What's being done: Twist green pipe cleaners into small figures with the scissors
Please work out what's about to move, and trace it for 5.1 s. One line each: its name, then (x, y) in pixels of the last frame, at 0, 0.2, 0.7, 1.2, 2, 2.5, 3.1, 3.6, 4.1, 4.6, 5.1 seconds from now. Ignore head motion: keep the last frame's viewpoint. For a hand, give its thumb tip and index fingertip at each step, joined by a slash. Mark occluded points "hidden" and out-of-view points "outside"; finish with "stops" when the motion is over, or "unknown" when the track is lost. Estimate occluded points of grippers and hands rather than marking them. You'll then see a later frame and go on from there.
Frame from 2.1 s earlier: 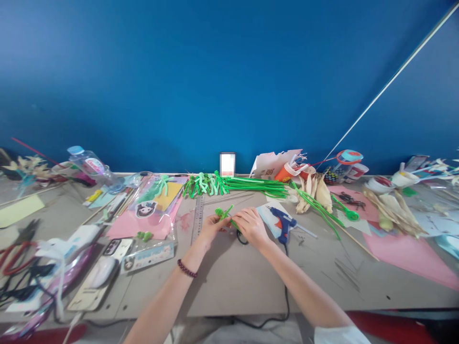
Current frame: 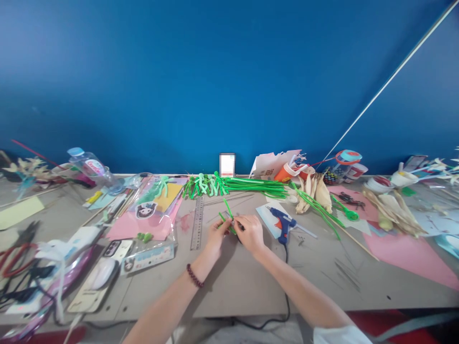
left hand: (242, 220)/(242, 223) (241, 218)/(242, 219) (232, 213)/(232, 211) (237, 215)/(237, 217) (238, 215)/(236, 217) (233, 213)/(237, 219) (238, 217)/(237, 217) (239, 217)/(237, 218) (238, 219)/(238, 221) (237, 219)/(239, 218) (241, 218)/(241, 217)

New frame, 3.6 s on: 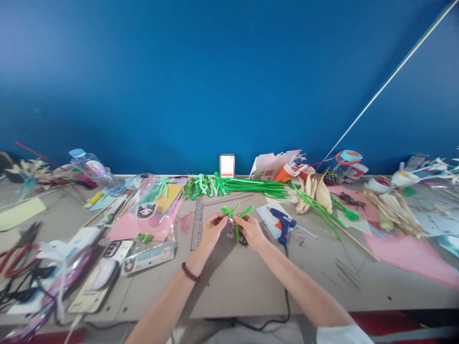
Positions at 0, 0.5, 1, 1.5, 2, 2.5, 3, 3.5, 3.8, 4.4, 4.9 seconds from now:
green pipe cleaner figure: (233, 217) (233, 218) (232, 218) (231, 216) (232, 216) (219, 211) stops
long green pipe cleaner: hidden hidden hidden hidden hidden hidden hidden (263, 182) (267, 179) (264, 207) (265, 218)
left hand: (239, 218)/(237, 219) (238, 220)/(238, 221) (237, 219)/(239, 218) (241, 218)/(241, 218) (242, 219)/(242, 214) (230, 212)/(227, 212) (232, 212)/(231, 211) (233, 213)/(233, 209) (231, 212)/(231, 208) (227, 209)/(227, 210) (232, 213)/(227, 215)
right hand: (244, 217)/(246, 218) (242, 218)/(245, 219) (243, 218)/(244, 222) (243, 216)/(242, 219) (243, 216)/(242, 216) (257, 203)/(255, 201) (248, 186)/(245, 187) (249, 180)/(248, 182) (249, 174)/(247, 174) (242, 201)/(240, 203) (241, 211)/(239, 212)

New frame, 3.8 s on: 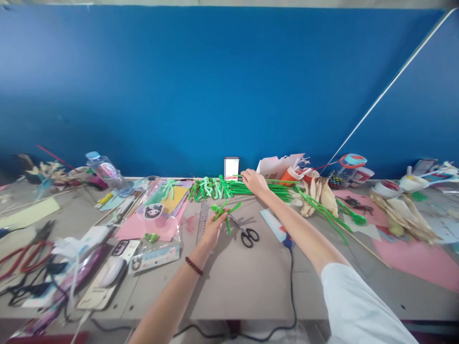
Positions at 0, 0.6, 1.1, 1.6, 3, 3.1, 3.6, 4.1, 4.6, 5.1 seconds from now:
long green pipe cleaner: (271, 182) (269, 208) (269, 220) (268, 220) (267, 219) (267, 219) (270, 211) (265, 228) (265, 232) (254, 260)
right hand: (253, 177)/(251, 177) (247, 202)/(245, 204) (245, 212)/(243, 214) (245, 212)/(240, 212) (243, 217)/(234, 214) (243, 217)/(235, 214) (249, 210)/(244, 210) (246, 213)/(239, 211) (244, 214)/(241, 216) (238, 211)/(239, 211)

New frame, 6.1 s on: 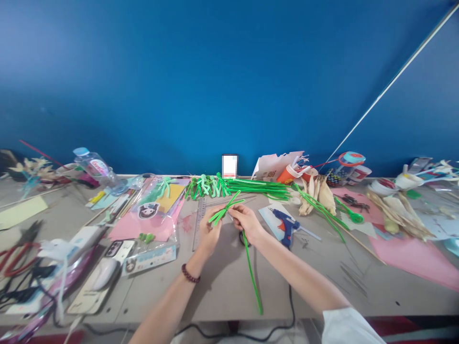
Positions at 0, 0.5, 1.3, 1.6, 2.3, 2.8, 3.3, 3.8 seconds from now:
green pipe cleaner figure: (222, 212) (228, 212) (231, 218) (230, 218) (229, 220) (218, 265) (218, 265) (220, 255)
long green pipe cleaner: (250, 262) (260, 251) (272, 241) (271, 241) (268, 243) (272, 237) stops
left hand: (232, 215)/(235, 208) (237, 216)/(238, 209) (242, 220)/(243, 219) (239, 216)/(242, 219) (241, 218)/(240, 219) (241, 215)/(246, 216) (236, 230)/(234, 231) (237, 249)/(236, 245)
right hand: (238, 210)/(241, 210) (240, 210)/(241, 209) (244, 215)/(244, 217) (244, 215)/(243, 217) (241, 217)/(239, 219) (252, 201)/(251, 203) (250, 206)/(249, 208) (250, 209)/(247, 208)

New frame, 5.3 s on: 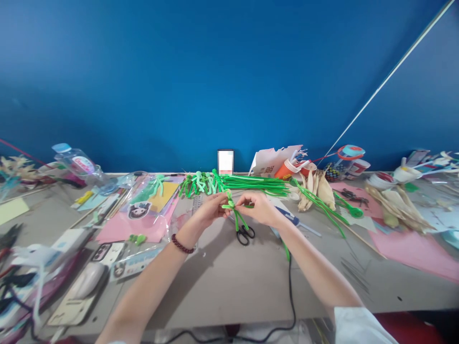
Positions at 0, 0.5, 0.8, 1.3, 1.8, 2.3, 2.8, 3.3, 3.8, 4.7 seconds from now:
long green pipe cleaner: (277, 229) (265, 228) (267, 225) (262, 231) (261, 233) (261, 233) (264, 230) (263, 230) (263, 228) (266, 227)
left hand: (242, 194)/(239, 202) (246, 202)/(246, 187) (245, 203)/(245, 189) (246, 205)/(247, 193) (244, 211)/(246, 199) (241, 213)/(246, 198) (245, 208)/(246, 190) (246, 206)/(244, 193) (247, 206)/(247, 196) (251, 213)/(250, 208)

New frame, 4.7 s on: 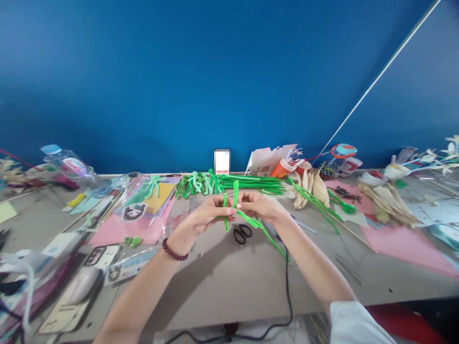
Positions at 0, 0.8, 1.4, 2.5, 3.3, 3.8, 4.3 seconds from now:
green pipe cleaner figure: (234, 209) (226, 198) (234, 209) (234, 205) (219, 192) (222, 193) (230, 197)
long green pipe cleaner: (263, 226) (258, 227) (270, 221) (270, 219) (240, 208) (275, 203) (262, 223)
left hand: (247, 212)/(246, 208) (242, 197)/(235, 200) (246, 204)/(245, 199) (251, 209)/(245, 190) (235, 192)/(227, 185) (238, 198)/(233, 186) (243, 204)/(244, 193)
right hand: (246, 206)/(250, 205) (244, 201)/(246, 203) (249, 206)/(250, 206) (250, 203)/(252, 204) (241, 202)/(236, 199) (244, 203)/(237, 203) (247, 196)/(249, 197)

